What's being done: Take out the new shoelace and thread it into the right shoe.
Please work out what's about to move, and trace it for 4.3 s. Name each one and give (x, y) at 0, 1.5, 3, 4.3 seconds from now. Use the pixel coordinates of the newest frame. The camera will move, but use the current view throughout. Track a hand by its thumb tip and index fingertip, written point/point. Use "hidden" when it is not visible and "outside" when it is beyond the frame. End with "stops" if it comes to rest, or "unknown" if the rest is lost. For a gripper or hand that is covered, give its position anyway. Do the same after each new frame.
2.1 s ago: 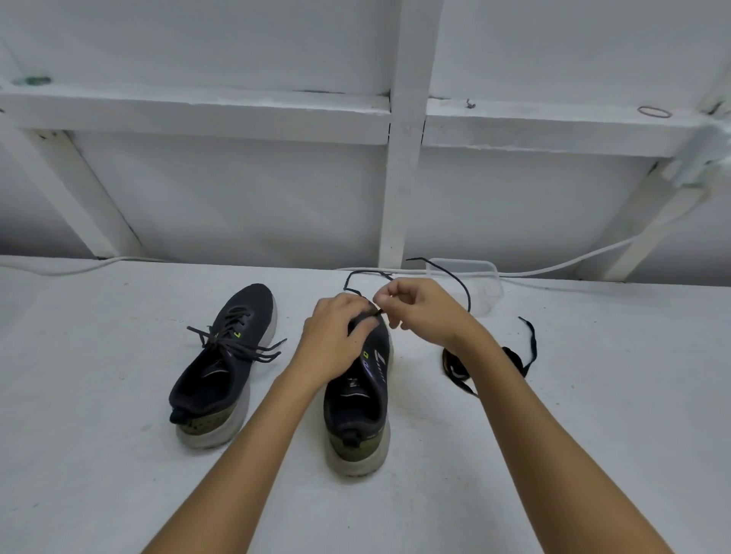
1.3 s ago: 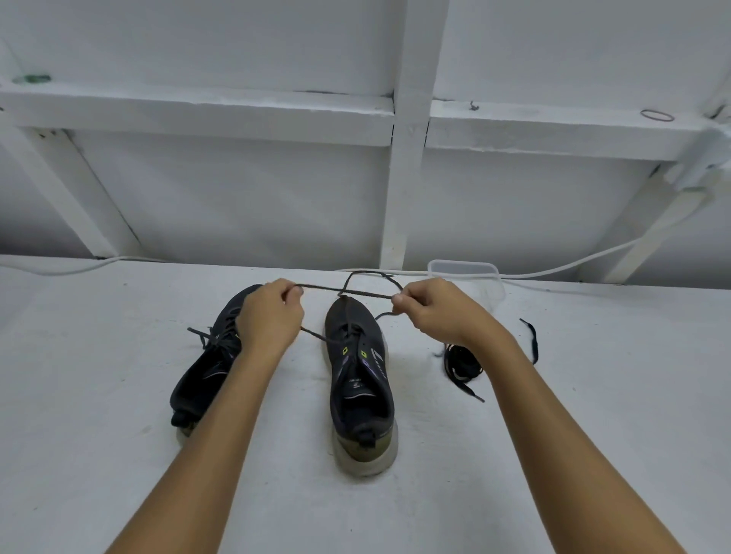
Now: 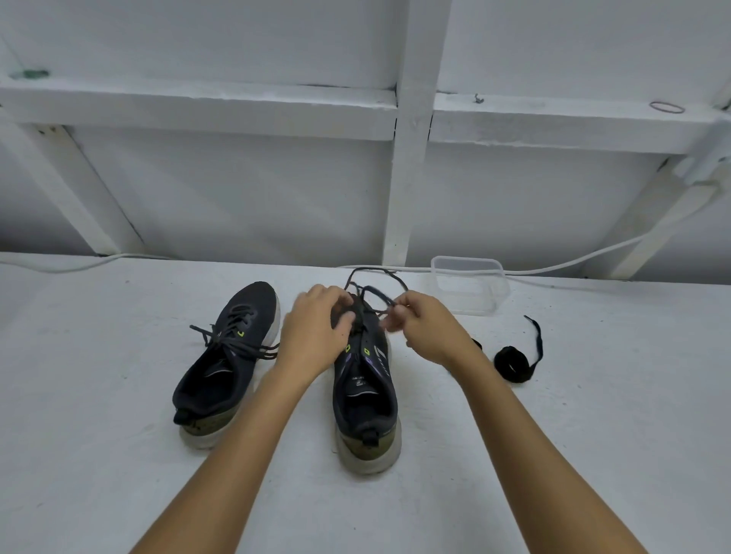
long dark grey shoelace: (375, 292) (393, 309) (377, 311) (350, 320)
left hand: (349, 312)/(349, 307) (359, 342)/(369, 342) (351, 344)/(344, 350) (327, 298)/(322, 311)
right hand: (398, 307)/(387, 315) (375, 354)/(369, 348) (357, 362)/(362, 366) (363, 360)/(368, 352)

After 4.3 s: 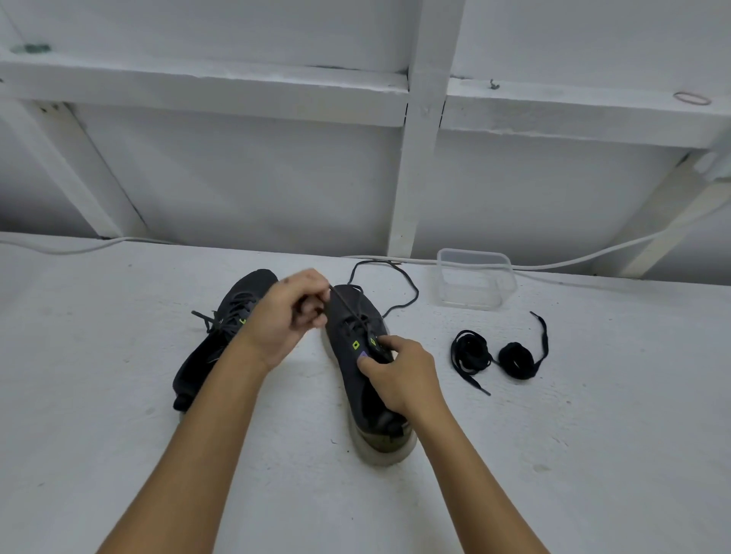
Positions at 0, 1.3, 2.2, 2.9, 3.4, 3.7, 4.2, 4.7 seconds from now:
long dark grey shoelace: (354, 311) (399, 305) (379, 289) (362, 308) (379, 291) (383, 291) (387, 301) (374, 283)
left hand: (331, 287)/(326, 300) (378, 305)/(367, 307) (349, 271)/(339, 292) (322, 242)/(315, 271) (343, 263)/(333, 291) (327, 266)/(323, 295) (328, 286)/(328, 311) (326, 314)/(344, 316)
right hand: (366, 351)/(370, 343) (432, 251)/(421, 251) (385, 264)/(371, 275) (454, 291)/(476, 308) (392, 263)/(388, 273) (387, 287)/(391, 252) (398, 288)/(396, 260) (390, 276)/(382, 276)

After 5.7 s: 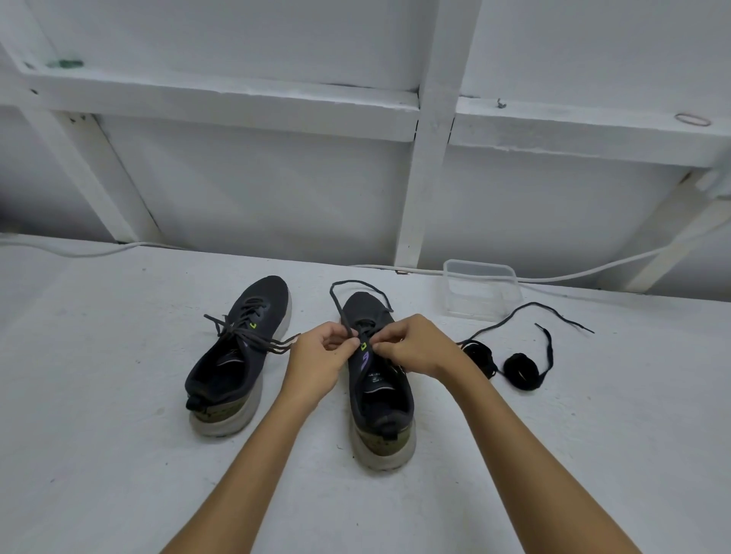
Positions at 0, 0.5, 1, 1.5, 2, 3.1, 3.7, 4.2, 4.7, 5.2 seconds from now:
long dark grey shoelace: (355, 322) (357, 326) (366, 324) (381, 327) (397, 325) (376, 328) (381, 331) (392, 320) (385, 307) (387, 330)
left hand: (355, 343)/(357, 338) (352, 341)/(355, 338) (358, 336)/(363, 335) (358, 336)/(356, 334) (355, 339)/(371, 322) (320, 313)/(321, 330) (389, 346)/(366, 359) (378, 356)/(372, 330) stops
right hand: (375, 345)/(367, 345) (363, 349)/(364, 336) (366, 341)/(363, 347) (395, 317)/(391, 328) (425, 313)/(418, 315) (401, 293)/(399, 299) (392, 344)/(396, 355) (412, 273)/(408, 290) (404, 276)/(402, 291) (391, 345)/(392, 351)

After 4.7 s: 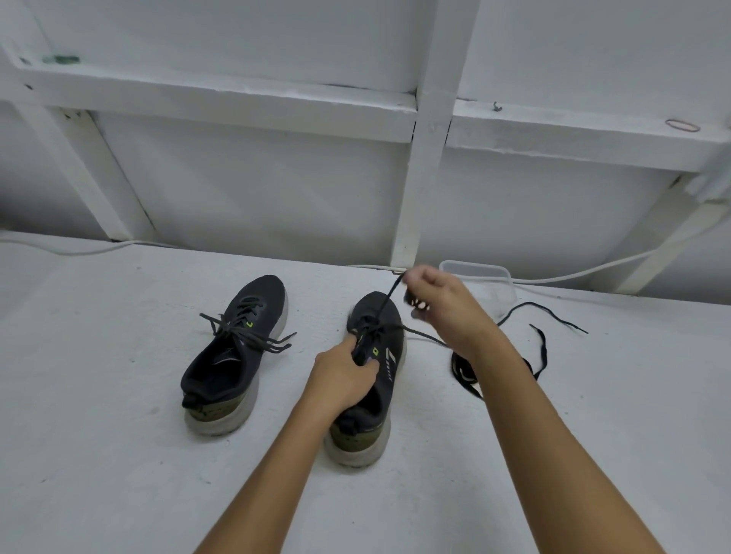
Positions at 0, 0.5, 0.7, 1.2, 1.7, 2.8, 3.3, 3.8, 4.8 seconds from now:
long dark grey shoelace: (383, 306) (384, 329) (377, 308) (363, 287) (363, 329) (385, 294) (371, 278) (355, 279) (383, 296)
left hand: (374, 354)/(368, 331) (373, 356)/(372, 331) (374, 354)/(358, 320) (381, 359)/(374, 312) (390, 350)/(357, 363) (385, 296)/(392, 278) (362, 283)/(356, 242) (306, 266)/(309, 272) (368, 329)/(366, 336)
right hand: (402, 275)/(399, 290) (388, 344)/(389, 351) (388, 281)/(385, 293) (372, 274)/(361, 268) (389, 339)/(386, 339) (396, 290)/(401, 311) (396, 282)/(396, 306) (400, 287)/(398, 307) (411, 315)/(402, 319)

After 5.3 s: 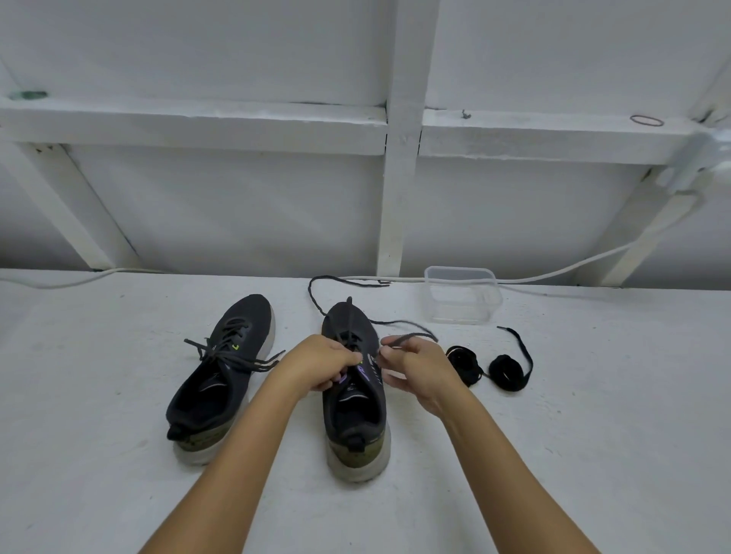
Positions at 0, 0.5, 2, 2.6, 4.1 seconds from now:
black sneaker with olive heel: (355, 392) (355, 392) (363, 373) stops
long dark grey shoelace: (387, 323) (383, 325) (358, 317) (353, 320) (356, 323)
left hand: (357, 355)/(355, 366) (348, 360)/(347, 368) (353, 334)/(361, 337) (344, 336)/(343, 339) (353, 337)/(348, 347)
right hand: (383, 351)/(380, 345) (369, 355)/(369, 349) (370, 340)/(357, 354) (341, 360)/(354, 355) (354, 359)/(365, 337)

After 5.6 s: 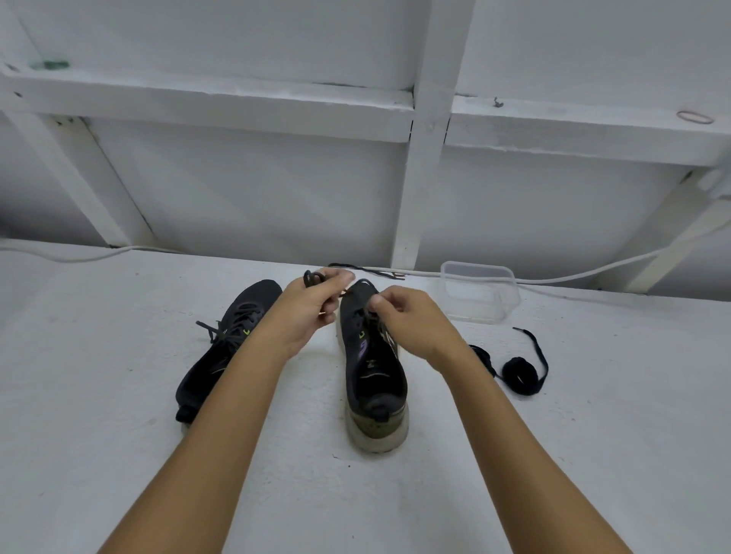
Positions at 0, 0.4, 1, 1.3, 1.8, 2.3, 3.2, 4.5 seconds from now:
long dark grey shoelace: (347, 294) (383, 301) (367, 289) (374, 290) (401, 310) (389, 320) (385, 290) (371, 305)
left hand: (352, 275)/(350, 279) (317, 256)/(301, 265) (374, 256)/(380, 264) (367, 267)/(372, 291) (337, 256)/(329, 281) (361, 272)/(354, 294) (319, 313)/(336, 316) (349, 338)/(352, 336)
right hand: (373, 296)/(368, 309) (431, 269)/(424, 274) (392, 290)/(380, 287) (369, 278)/(366, 301) (491, 236)/(475, 243) (371, 297)/(365, 287) (432, 276)/(428, 284) (367, 345)/(360, 338)

